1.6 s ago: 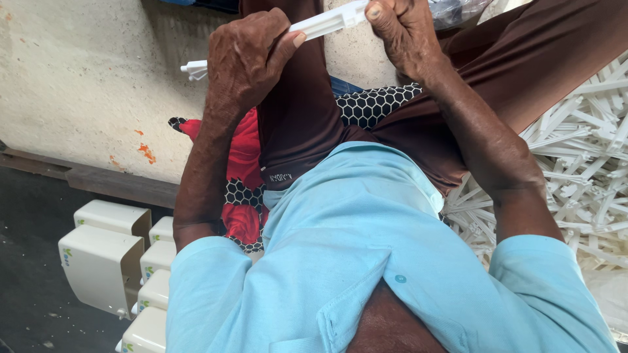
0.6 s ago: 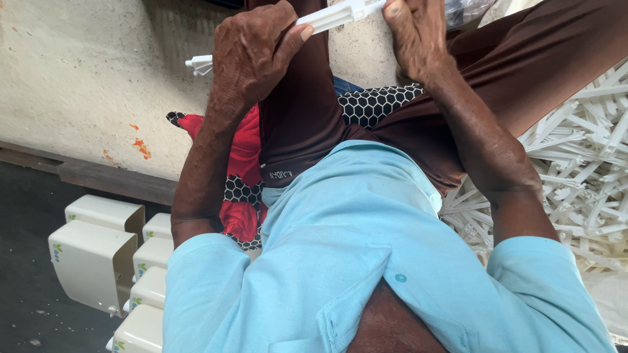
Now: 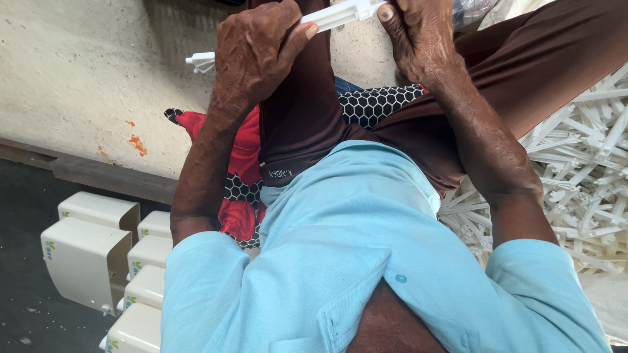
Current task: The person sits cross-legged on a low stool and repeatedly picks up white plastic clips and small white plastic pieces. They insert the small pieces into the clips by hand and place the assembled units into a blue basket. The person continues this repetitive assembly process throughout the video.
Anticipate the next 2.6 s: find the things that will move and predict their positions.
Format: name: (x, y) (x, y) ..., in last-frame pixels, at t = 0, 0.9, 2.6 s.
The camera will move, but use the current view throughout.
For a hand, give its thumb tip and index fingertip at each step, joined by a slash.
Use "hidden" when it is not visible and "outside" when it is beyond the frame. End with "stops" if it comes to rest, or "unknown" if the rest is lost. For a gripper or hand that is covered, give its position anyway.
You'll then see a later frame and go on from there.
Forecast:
left hand: (316, 27)/(289, 37) (315, 26)/(293, 34) (326, 28)/(305, 25)
right hand: (388, 15)/(387, 13) (392, 9)/(393, 2) (414, 2)/outside

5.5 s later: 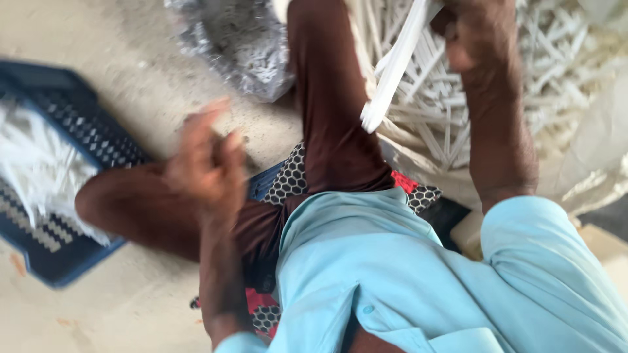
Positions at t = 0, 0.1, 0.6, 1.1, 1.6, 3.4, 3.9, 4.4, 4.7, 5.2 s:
pair of white plastic clips: hidden (363, 75) (267, 110) (238, 174) (204, 201) (204, 126) (203, 127) (187, 115) (169, 115) (163, 122)
left hand: (231, 131)/(212, 110) (280, 123)/(281, 102) (249, 165)/(232, 161) (251, 168)/(239, 143) (218, 207)/(212, 197) (207, 109)/(212, 111) (202, 116)/(200, 113) (202, 107)/(187, 93) (176, 119)/(174, 113) (173, 116)/(162, 109)

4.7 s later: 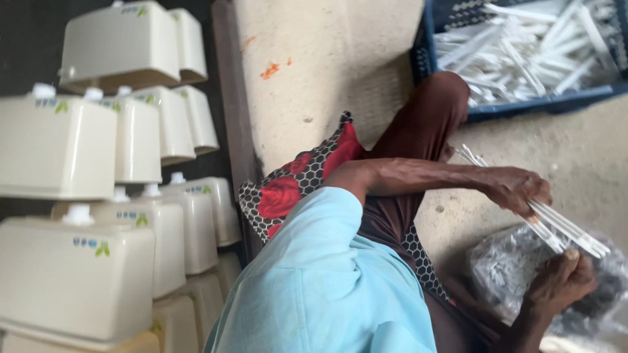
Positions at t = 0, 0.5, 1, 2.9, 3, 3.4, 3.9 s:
pair of white plastic clips: (538, 209) (538, 204) (538, 208) (539, 213) (544, 221) (507, 219) (507, 224)
left hand: (542, 225)/(543, 221) (547, 226)/(555, 217) (545, 237)/(548, 225) (557, 242)/(577, 223) (551, 245)/(577, 227) (523, 238)/(525, 230) (518, 242)/(516, 233)
right hand: (569, 255)/(552, 265) (572, 253)/(549, 262) (569, 254)/(554, 262) (580, 263)/(554, 269) (565, 265)/(574, 256) (547, 274)/(530, 280) (552, 288)/(535, 291)

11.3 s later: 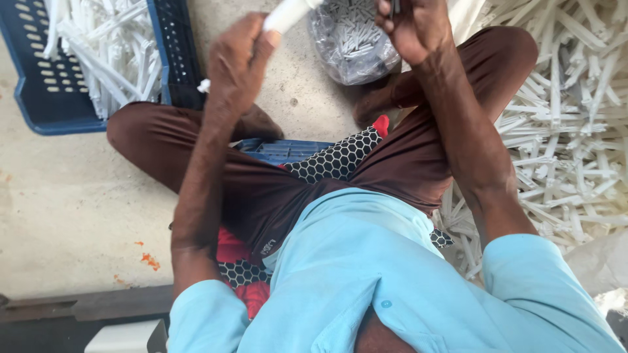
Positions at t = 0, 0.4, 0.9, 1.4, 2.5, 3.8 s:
white plastic clip assembly: (267, 29) (289, 66) (288, 74) stops
small white plastic pin: (395, 6) (354, 34) hidden hidden hidden hidden
left hand: (269, 33)/(271, 25) (295, 64)/(295, 64) (295, 67)/(294, 73) (300, 71)/(297, 82) (307, 75)/(301, 73) (301, 72)/(296, 73)
right hand: outside (366, 22)/(365, 31) (350, 43)/(351, 41) (347, 46)/(357, 54) (358, 45)/(363, 60) (363, 51)/(364, 53)

